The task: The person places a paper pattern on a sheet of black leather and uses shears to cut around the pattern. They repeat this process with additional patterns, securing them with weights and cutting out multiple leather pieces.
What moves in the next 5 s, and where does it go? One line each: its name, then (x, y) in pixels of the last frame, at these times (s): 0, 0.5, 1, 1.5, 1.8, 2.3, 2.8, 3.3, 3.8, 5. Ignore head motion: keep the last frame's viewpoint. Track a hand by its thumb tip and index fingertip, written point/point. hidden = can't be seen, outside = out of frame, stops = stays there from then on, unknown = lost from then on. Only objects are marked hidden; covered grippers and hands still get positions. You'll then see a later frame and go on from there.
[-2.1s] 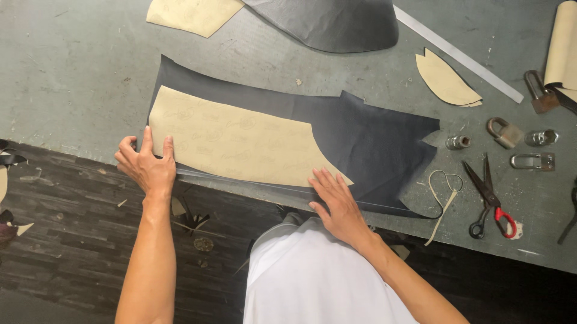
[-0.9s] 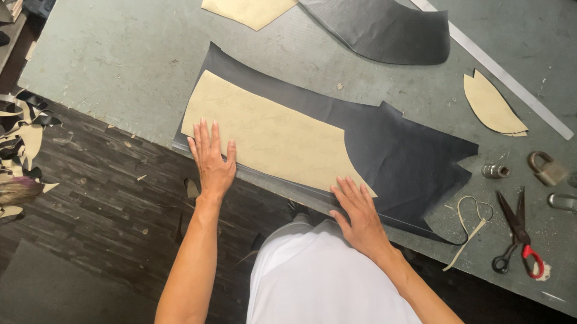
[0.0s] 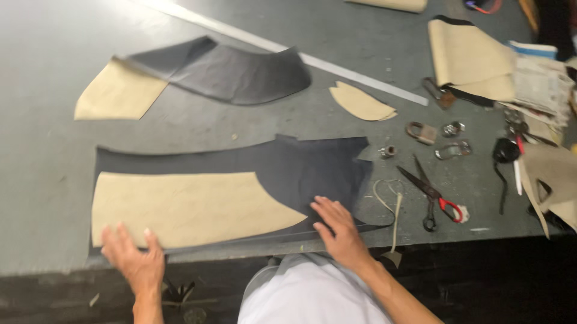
red and black handled shears: (431, 193) (431, 193) (431, 193) (431, 193) (431, 193) (431, 193) (431, 193) (431, 193) (431, 193) (360, 296)
silver long-shackle padlock: (453, 150) (453, 150) (453, 150) (453, 150) (443, 154) (443, 156) (213, 207) (199, 207) (205, 204) (183, 207)
tall ribbed metal socket: (388, 151) (388, 151) (385, 151) (383, 150) (381, 150) (352, 159) (117, 209) (116, 202) stops
short chrome socket: (453, 130) (453, 130) (453, 130) (448, 134) hidden hidden hidden hidden (242, 209) (242, 209)
left hand: (149, 231)/(120, 224) (278, 177)/(268, 157) (401, 157)/(397, 135) (399, 154)/(397, 136) (394, 160)/(394, 137) (356, 169)/(352, 151) (128, 212)/(112, 201) (143, 207)/(106, 187) (215, 216)/(205, 193) (289, 225)/(295, 216)
right hand: (317, 224)/(315, 204) (448, 204)/(457, 191) (465, 160)/(476, 144) (445, 135)/(447, 125) (455, 153)/(464, 149) (444, 156)/(455, 165) (214, 210)/(232, 207) (228, 214)/(238, 201) (402, 206)/(418, 193) outside/(365, 320)

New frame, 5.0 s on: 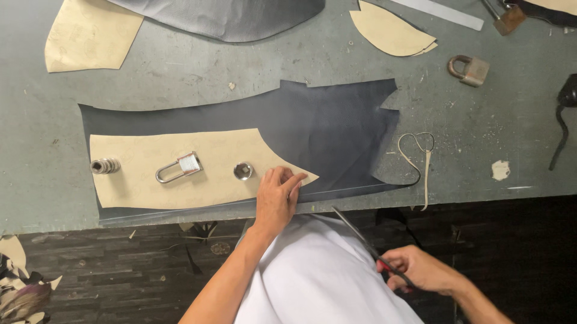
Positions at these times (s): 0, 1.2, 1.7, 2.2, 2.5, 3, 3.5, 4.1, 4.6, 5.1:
red and black handled shears: (373, 253) (366, 200) (369, 200) (357, 194) (350, 190) (343, 187) (334, 187) (318, 191) (307, 189) (290, 178)
left hand: (298, 184)/(305, 175) (299, 188)/(304, 176) (301, 187)/(302, 177) (299, 187)/(301, 178) (294, 185)/(296, 177) (277, 176)/(261, 145) (278, 180)/(261, 145) (277, 180)/(261, 146) (270, 172)/(260, 142) (268, 171)/(256, 137)
right hand: (384, 290)/(377, 274) (383, 235)/(379, 220) (382, 232)/(381, 218) (375, 228)/(376, 214) (365, 223)/(368, 211) (355, 219)/(360, 207) (341, 217)/(345, 206) (318, 216)/(324, 208) (302, 213)/(316, 208) (287, 207)/(295, 203)

